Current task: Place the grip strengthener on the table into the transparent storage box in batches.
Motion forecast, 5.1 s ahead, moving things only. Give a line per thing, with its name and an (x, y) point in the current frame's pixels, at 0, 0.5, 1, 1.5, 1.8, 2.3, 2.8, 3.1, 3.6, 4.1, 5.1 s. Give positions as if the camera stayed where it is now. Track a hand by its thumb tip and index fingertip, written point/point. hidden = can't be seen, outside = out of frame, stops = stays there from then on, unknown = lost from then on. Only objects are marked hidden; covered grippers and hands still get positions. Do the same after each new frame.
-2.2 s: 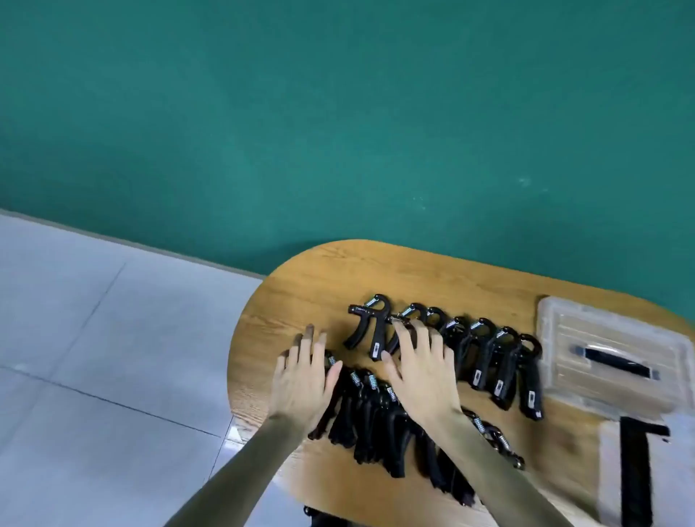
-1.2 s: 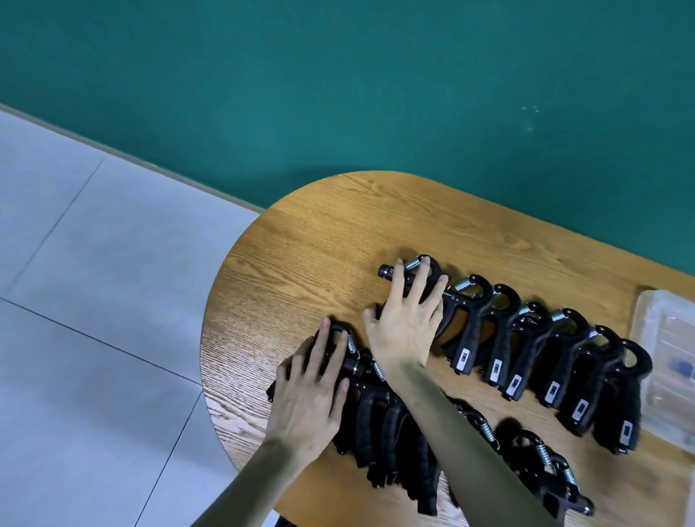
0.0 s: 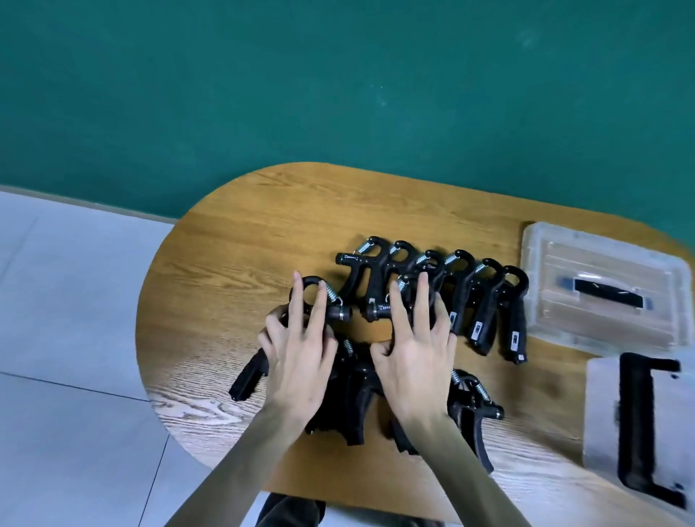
black grip strengthener: (406, 321) (640, 336) outside outside outside outside (689, 433) outside stops
black grip strengthener: (302, 324) (530, 323) outside outside outside (664, 424) (635, 417) (662, 429) stops
left hand: (325, 334)/(317, 284) (532, 330)/(547, 261) outside outside outside (663, 434)/(665, 380) (638, 430)/(626, 389) (688, 424)/(668, 376) outside (665, 379)/(626, 305) (297, 351)/(277, 316)
right hand: (391, 349)/(397, 288) (591, 382)/(625, 295) outside outside outside outside (681, 475)/(692, 407) (681, 470)/outside outside outside (343, 291)/(356, 252)

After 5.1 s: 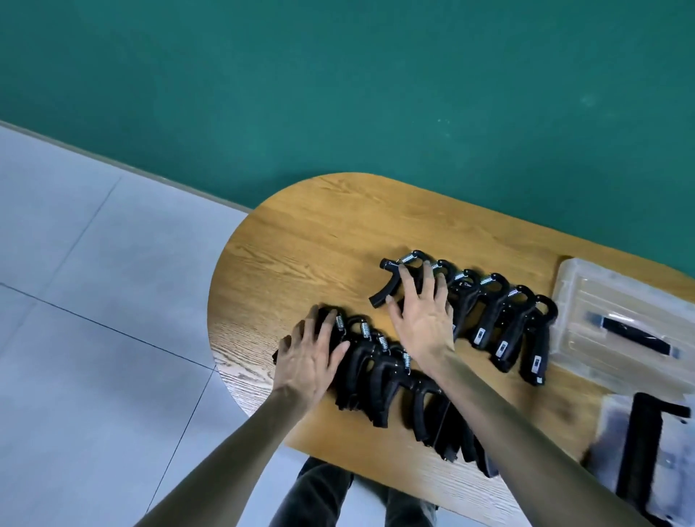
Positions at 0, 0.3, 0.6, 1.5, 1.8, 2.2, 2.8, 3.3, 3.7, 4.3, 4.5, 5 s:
black grip strengthener: (404, 278) (404, 278) (398, 282) (414, 294) (485, 311) (666, 370) outside outside outside outside stops
black grip strengthener: (321, 339) (321, 339) (316, 339) (317, 330) (369, 328) (523, 356) outside outside outside (665, 460) (650, 455) outside
left hand: (345, 339)/(330, 307) (337, 351)/(325, 313) (335, 346)/(330, 308) (333, 330)/(326, 294) (389, 327)/(389, 289) (549, 367)/(556, 319) outside outside outside (658, 472)/(667, 424) (648, 483)/(647, 431) outside
right hand: (391, 296)/(406, 264) (371, 289)/(393, 259) (371, 297)/(391, 256) (401, 307)/(407, 264) (465, 332)/(479, 277) (636, 404)/(672, 333) outside outside outside outside outside outside

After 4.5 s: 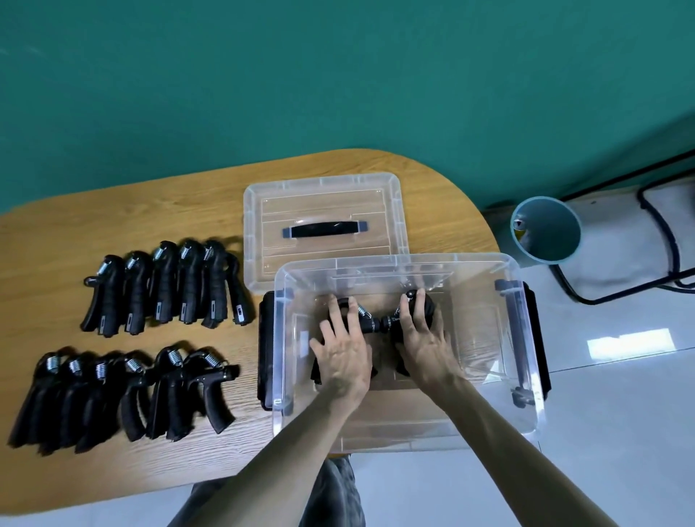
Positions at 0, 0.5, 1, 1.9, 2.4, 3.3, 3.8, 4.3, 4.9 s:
black grip strengthener: (343, 332) (332, 344) (332, 344) (332, 344) (332, 344) (332, 344) (332, 344) (332, 344) hidden
black grip strengthener: (104, 291) (104, 291) (104, 291) (104, 291) (104, 291) (99, 304) (89, 317) (195, 315) (423, 335)
black grip strengthener: (42, 391) (42, 391) (42, 391) (42, 391) (42, 391) (28, 392) (2, 372) (69, 340) (305, 338)
left hand: (361, 355)/(349, 310) (364, 338)/(343, 298) (240, 307)/(231, 263) outside (40, 389)/(25, 362) (45, 392)/(14, 359) (21, 366)/outside (104, 336)/(56, 280) (339, 339)/(316, 283)
right hand: (407, 348)/(408, 296) (394, 336)/(397, 288) (277, 320)/(280, 257) (17, 328)/(30, 284) (63, 315)/(70, 279) (99, 326)/(80, 282) (90, 347)/(67, 289) (193, 359)/(174, 276) (397, 365)/(413, 295)

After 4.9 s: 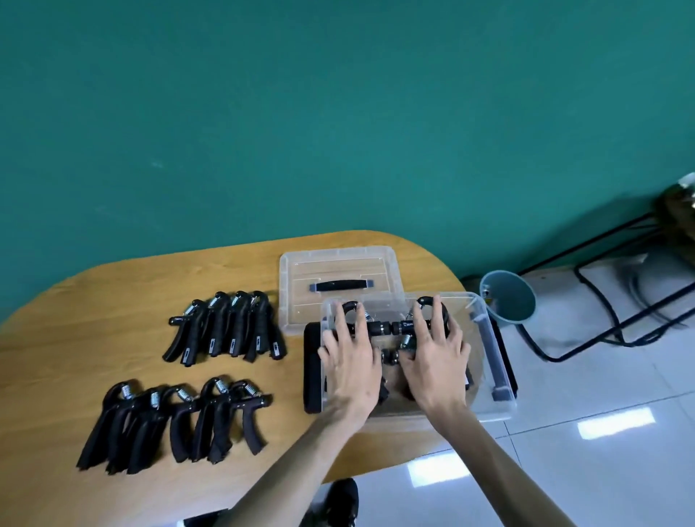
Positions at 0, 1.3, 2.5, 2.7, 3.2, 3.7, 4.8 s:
black grip strengthener: (426, 338) (414, 356) (395, 359) stops
black grip strengthener: (349, 340) (357, 363) (335, 361) stops
black grip strengthener: (189, 328) (189, 328) (189, 328) (189, 328) (189, 328) (186, 326) (182, 344)
black grip strengthener: (113, 415) (113, 415) (113, 415) (113, 415) (113, 415) (110, 420) (102, 402)
left hand: (371, 342)/(356, 304) (368, 378)/(362, 343) (175, 326)/(167, 304) (113, 356)/(110, 337) (109, 403)/(105, 382) (126, 416)/(112, 389) (114, 399)/(99, 370)
right hand: (409, 363)/(417, 313) (403, 372)/(411, 330) (207, 315)/(215, 282) (159, 332)/(172, 301) (146, 345)/(163, 319) (162, 345)/(178, 310) (174, 368)/(174, 325)

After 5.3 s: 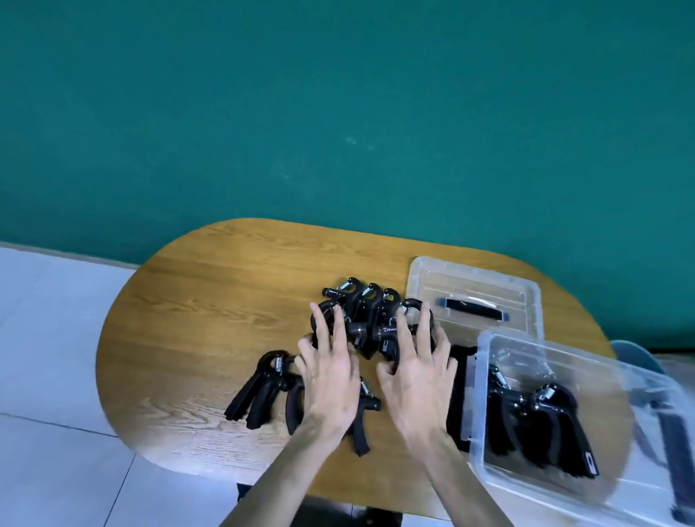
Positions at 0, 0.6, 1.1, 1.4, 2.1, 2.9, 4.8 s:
black grip strengthener: (406, 340) (603, 400) (598, 427) (568, 420) (563, 419) (575, 415) (575, 415)
black grip strengthener: (327, 340) (499, 371) (510, 400) (492, 399) (487, 399) (504, 401) (504, 401)
left hand: (344, 349)/(331, 306) (524, 390)/(520, 337) (533, 411)/(530, 368) (511, 410)/(510, 369) (502, 413)/(506, 370) (497, 350)/(481, 324) unknown
right hand: (385, 371)/(403, 315) (561, 420)/(600, 372) (580, 440)/(597, 394) (560, 433)/(567, 390) (556, 436)/(567, 388) (514, 366)/(527, 331) unknown

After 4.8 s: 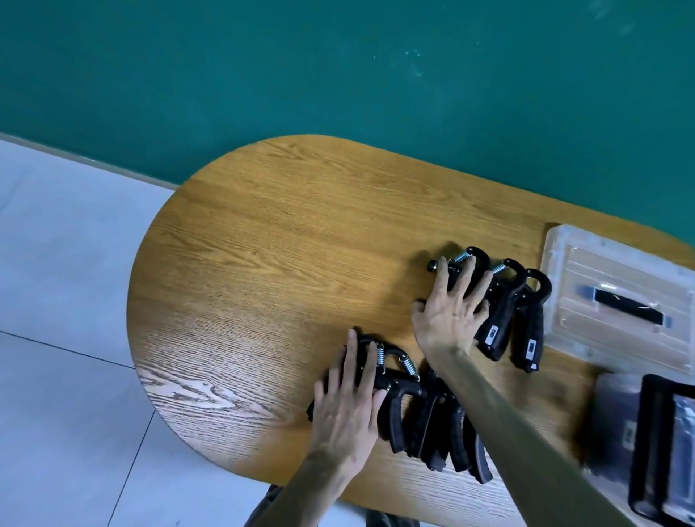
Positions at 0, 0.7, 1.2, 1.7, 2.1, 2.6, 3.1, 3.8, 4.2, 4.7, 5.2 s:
black grip strengthener: hidden (462, 293) (511, 326) (681, 377) outside outside outside outside outside outside outside
black grip strengthener: hidden (361, 372) (370, 370) (536, 388) outside outside outside outside outside outside outside

